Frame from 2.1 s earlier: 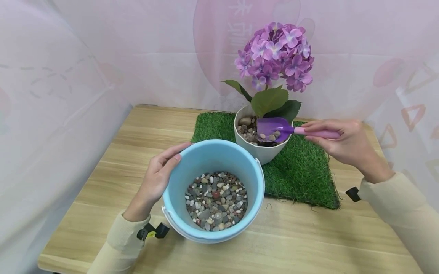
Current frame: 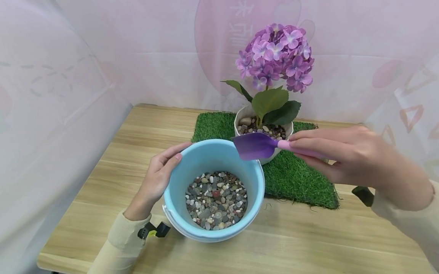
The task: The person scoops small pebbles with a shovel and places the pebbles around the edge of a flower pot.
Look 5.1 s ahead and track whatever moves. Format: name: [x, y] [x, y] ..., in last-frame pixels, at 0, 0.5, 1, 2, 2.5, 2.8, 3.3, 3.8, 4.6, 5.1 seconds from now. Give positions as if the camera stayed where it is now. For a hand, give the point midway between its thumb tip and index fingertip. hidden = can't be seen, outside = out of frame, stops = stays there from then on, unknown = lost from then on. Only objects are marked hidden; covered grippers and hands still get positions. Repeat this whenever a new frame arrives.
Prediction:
purple shovel with pink handle: [276, 144] [257, 157] [247, 165] [241, 180] [233, 178] [223, 184] [216, 188] [216, 187] [222, 179] [235, 173]
right hand: [285, 152] [262, 162] [253, 168] [240, 176] [227, 176] [217, 181] [209, 188] [213, 186] [230, 176] [244, 171]

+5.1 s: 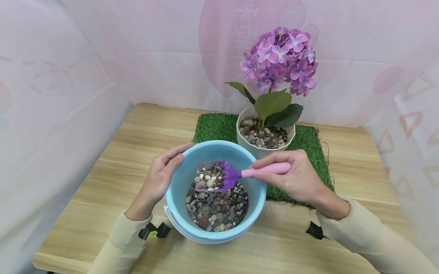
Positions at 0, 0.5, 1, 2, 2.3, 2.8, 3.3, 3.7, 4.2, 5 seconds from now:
purple shovel with pink handle: [238, 175] [250, 169] [263, 167] [286, 157] [290, 152] [289, 148] [290, 145] [294, 145] [297, 145] [296, 136]
right hand: [247, 173] [260, 169] [274, 167] [298, 158] [300, 154] [297, 149] [298, 147] [302, 147] [304, 143] [299, 130]

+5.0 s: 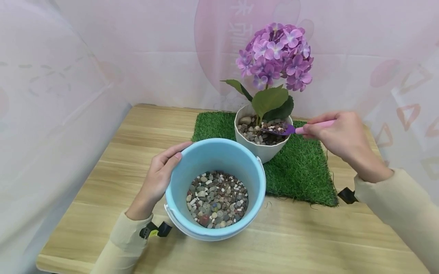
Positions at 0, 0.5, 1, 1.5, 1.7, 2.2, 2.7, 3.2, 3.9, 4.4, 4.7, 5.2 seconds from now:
purple shovel with pink handle: [294, 131] [294, 127] [295, 122] [298, 120] [300, 120] [309, 125] [313, 131] [302, 135] [268, 155] [250, 165] [240, 170] [229, 176]
right hand: [297, 126] [293, 125] [293, 122] [295, 121] [296, 122] [306, 127] [313, 135] [308, 141] [271, 160] [251, 168] [240, 172] [225, 176]

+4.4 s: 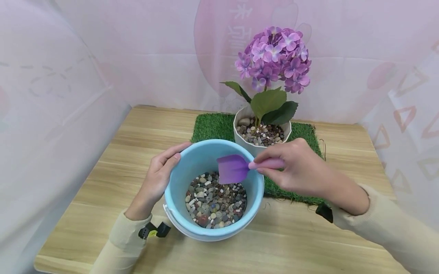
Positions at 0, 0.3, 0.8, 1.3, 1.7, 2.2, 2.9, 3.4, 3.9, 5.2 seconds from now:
purple shovel with pink handle: [248, 166] [239, 171] [228, 176] [216, 183] [213, 189] [216, 185] [233, 177] [247, 171] [261, 165] [294, 145]
right hand: [249, 169] [238, 173] [224, 177] [209, 184] [206, 190] [216, 184] [240, 173] [255, 168] [272, 163] [306, 144]

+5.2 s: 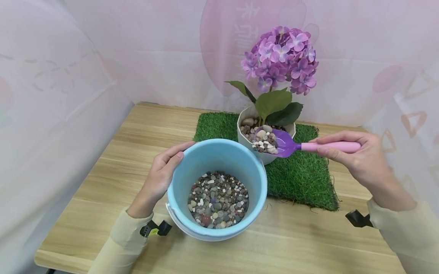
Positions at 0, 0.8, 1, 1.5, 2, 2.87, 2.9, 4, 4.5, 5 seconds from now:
purple shovel with pink handle: [299, 147] [309, 134] [312, 131] [311, 129] [309, 127] [307, 125] [308, 125] [335, 134] [369, 139] [375, 150]
right hand: [311, 146] [321, 134] [322, 132] [319, 129] [318, 128] [316, 132] [317, 132] [339, 140] [375, 141] [373, 151]

